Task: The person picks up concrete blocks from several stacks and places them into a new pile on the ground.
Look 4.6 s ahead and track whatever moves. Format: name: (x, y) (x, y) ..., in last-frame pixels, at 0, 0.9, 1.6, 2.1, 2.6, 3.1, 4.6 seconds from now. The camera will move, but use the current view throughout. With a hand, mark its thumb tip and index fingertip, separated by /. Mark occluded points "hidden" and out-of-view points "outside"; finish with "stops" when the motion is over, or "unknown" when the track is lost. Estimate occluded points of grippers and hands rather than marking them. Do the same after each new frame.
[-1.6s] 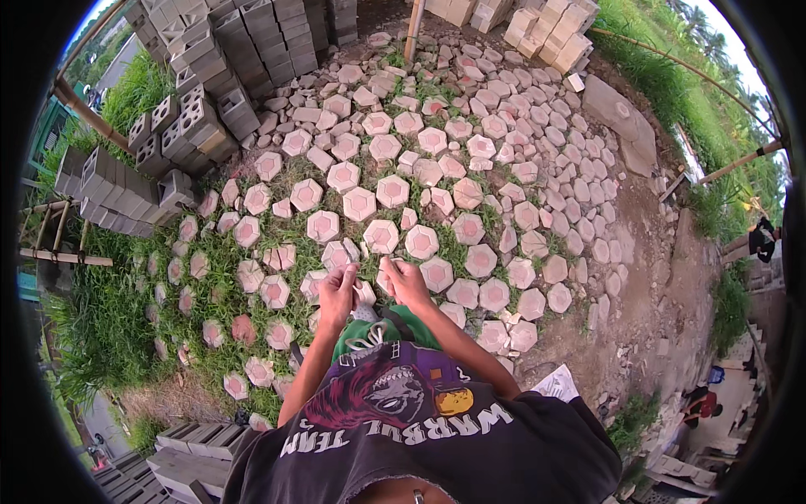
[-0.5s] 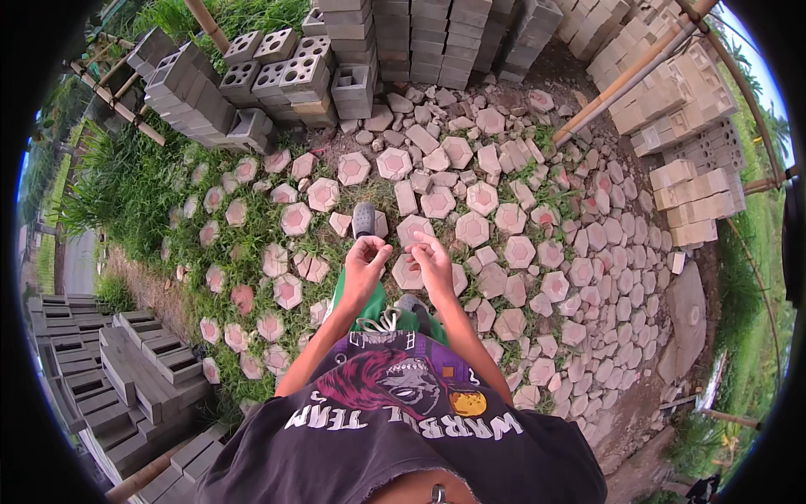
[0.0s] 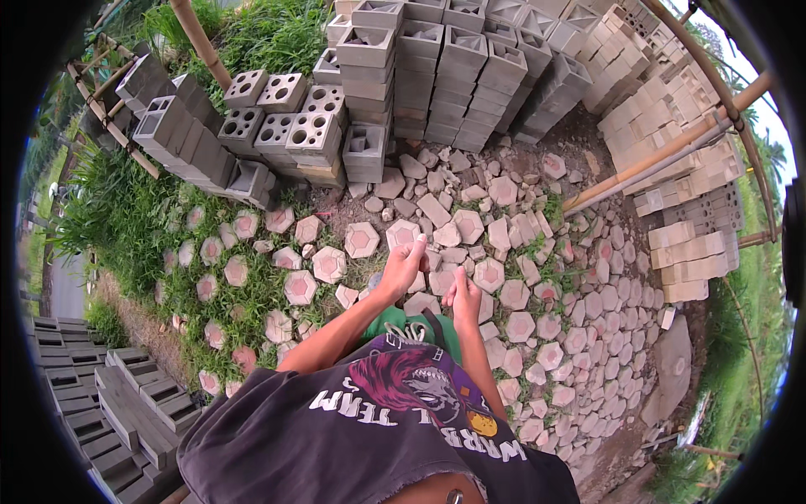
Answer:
grey concrete breeze block with X-shaped triangular pattern: (365, 44) (365, 44) (365, 44) (365, 44) (365, 44) (366, 43) (372, 84)
left hand: (422, 240)/(424, 266) (341, 123)/(345, 119) (370, 84)/(377, 90) (368, 100)/(373, 106) (341, 52)/(333, 60) (351, 49)/(343, 56) (354, 95)/(348, 103)
right hand: (459, 271)/(449, 288) (390, 99)/(386, 110) (408, 102)/(409, 106) (388, 116)/(395, 124) (383, 74)/(389, 81) (391, 63)/(398, 70) (406, 83)/(396, 103)

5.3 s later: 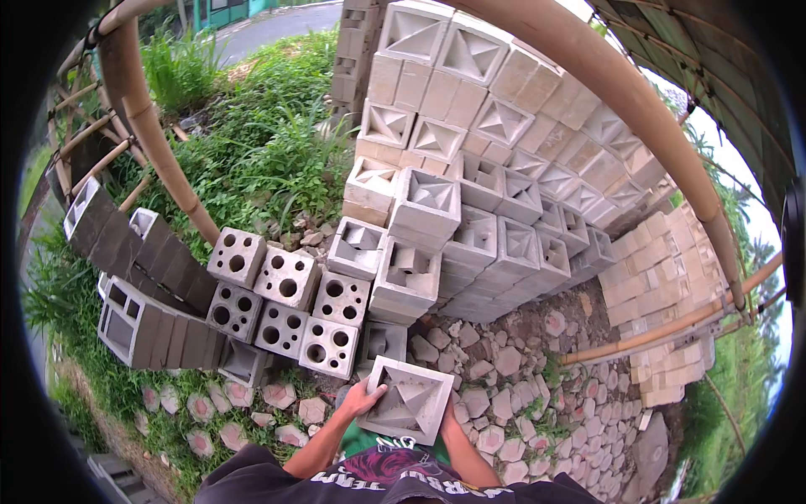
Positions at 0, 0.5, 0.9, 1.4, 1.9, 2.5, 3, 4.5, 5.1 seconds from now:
grey concrete breeze block with X-shaped triangular pattern: (405, 399) (441, 432) (498, 477) outside outside outside outside hidden hidden
left hand: (383, 388)/(376, 379) (449, 388)/(454, 401) (526, 447)/(521, 460) outside outside outside unknown
right hand: (455, 382)/(426, 384) (481, 451)/(457, 434) (502, 490)/(497, 475) outside outside outside outside unknown

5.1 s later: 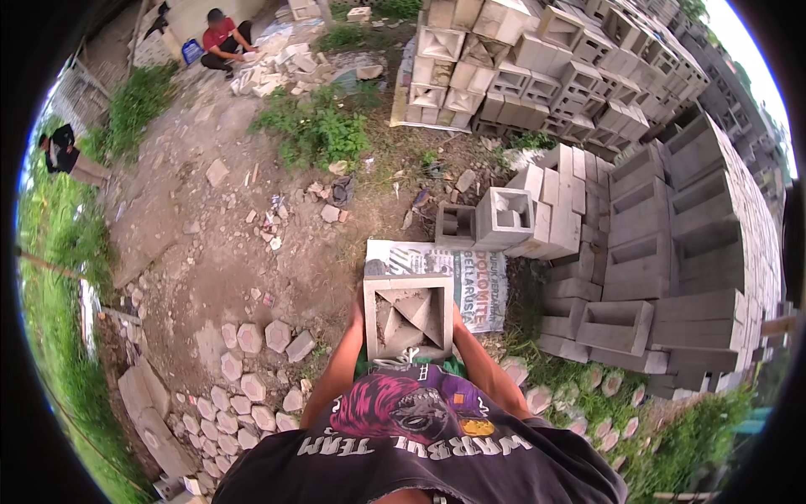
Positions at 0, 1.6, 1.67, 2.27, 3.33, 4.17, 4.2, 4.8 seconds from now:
grey concrete breeze block with X-shaped triangular pattern: (408, 319) (448, 206) (442, 211) (448, 221) (458, 222) (458, 222) (458, 222) hidden
left hand: (360, 278)/(378, 282) (450, 181)/(446, 192) (449, 188)/(445, 197) (460, 209)/(455, 205) (432, 186)/(422, 187) (404, 279)/(402, 275) (395, 289)/(395, 285) (433, 415)/(436, 404)
right hand: (447, 290)/(429, 290) (455, 242)/(448, 237) (450, 247)/(444, 242) (454, 254)/(451, 252) (430, 189)/(432, 202) (393, 295)/(396, 296) (383, 306)/(387, 307) (388, 409)/(389, 405)

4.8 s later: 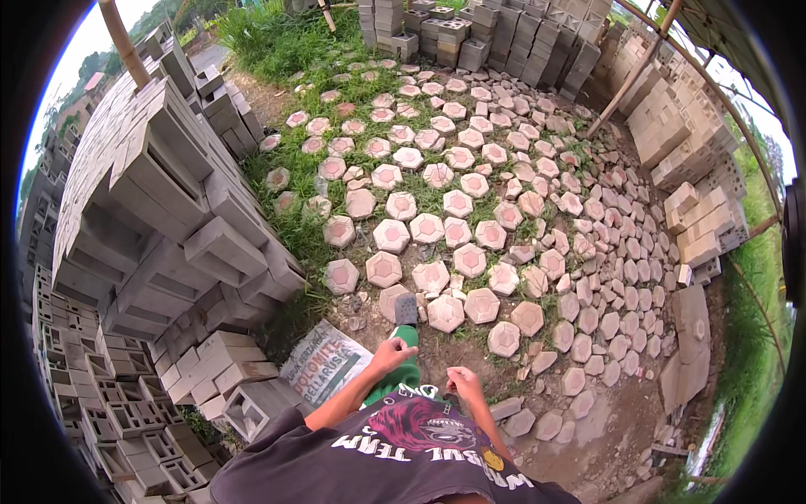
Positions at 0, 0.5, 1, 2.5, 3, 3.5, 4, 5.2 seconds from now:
left hand: (416, 347)/(406, 353) (434, 223)/(430, 231) (463, 135)/(462, 144) (507, 43)/(508, 45) (502, 35)/(503, 35) (495, 17)/(498, 19) (499, 19)/(501, 20) (491, 16)/(481, 22)
right hand: (453, 369)/(450, 369) (478, 248)/(477, 254) (515, 149)/(513, 155) (526, 52)/(526, 52) (520, 41)/(521, 42) (505, 20)/(507, 21) (507, 22)/(509, 24) (503, 24)/(502, 26)

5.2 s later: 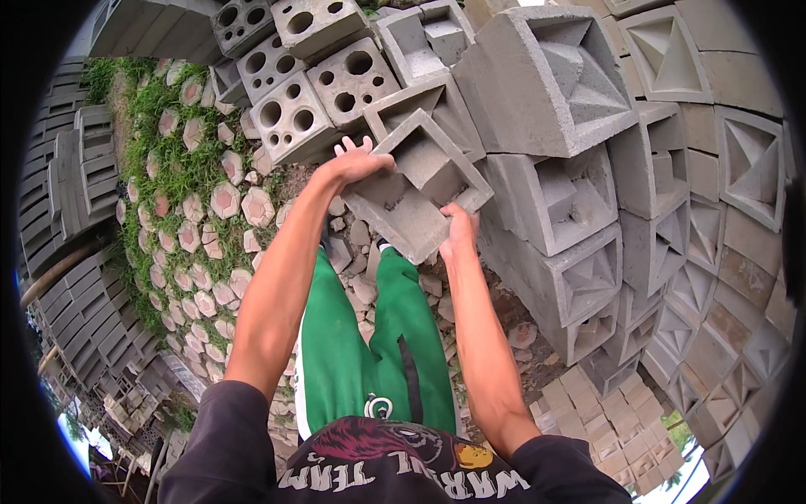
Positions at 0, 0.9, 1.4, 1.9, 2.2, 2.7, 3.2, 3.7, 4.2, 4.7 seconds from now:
grey concrete breeze block with four-square pattern: (418, 185) (228, 327) (188, 354) (143, 332) (131, 336) (129, 364) (145, 391) (149, 399) (144, 388) (148, 407)
left hand: (394, 169)/(366, 149) (200, 318)/(222, 298) (189, 370)/(193, 346) (167, 370)/(168, 346) (153, 369)/(153, 345) (132, 375)/(130, 356) (148, 398)/(145, 383) (158, 410)/(155, 396) (156, 413)/(153, 402) (157, 428)/(154, 418)
right hand: (444, 210)/(453, 194) (226, 268)/(221, 271) unknown

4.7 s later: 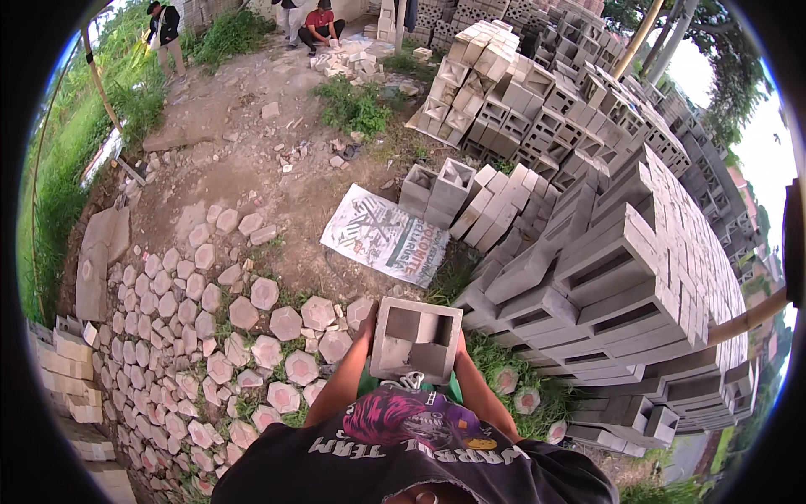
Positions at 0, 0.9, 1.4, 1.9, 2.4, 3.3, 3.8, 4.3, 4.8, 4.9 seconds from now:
grey concrete breeze block with four-square pattern: (416, 340) (356, 186) (386, 155) (390, 150) (423, 128) (406, 171) (415, 177) stops
left hand: (372, 300)/(392, 308) (323, 168)/(337, 176) (368, 125)/(374, 140) (395, 125)/(393, 140) (427, 112)/(426, 119) (413, 163)/(419, 166) (423, 170)/(430, 175) (434, 170)/(432, 175) stops
right hand: (454, 318)/(438, 315) (377, 168)/(364, 178) (415, 154)/(404, 157) (420, 158)/(415, 158) (449, 142)/(443, 141) (402, 179)/(401, 183) (411, 186)/(410, 188) (413, 188)/(412, 192) stops

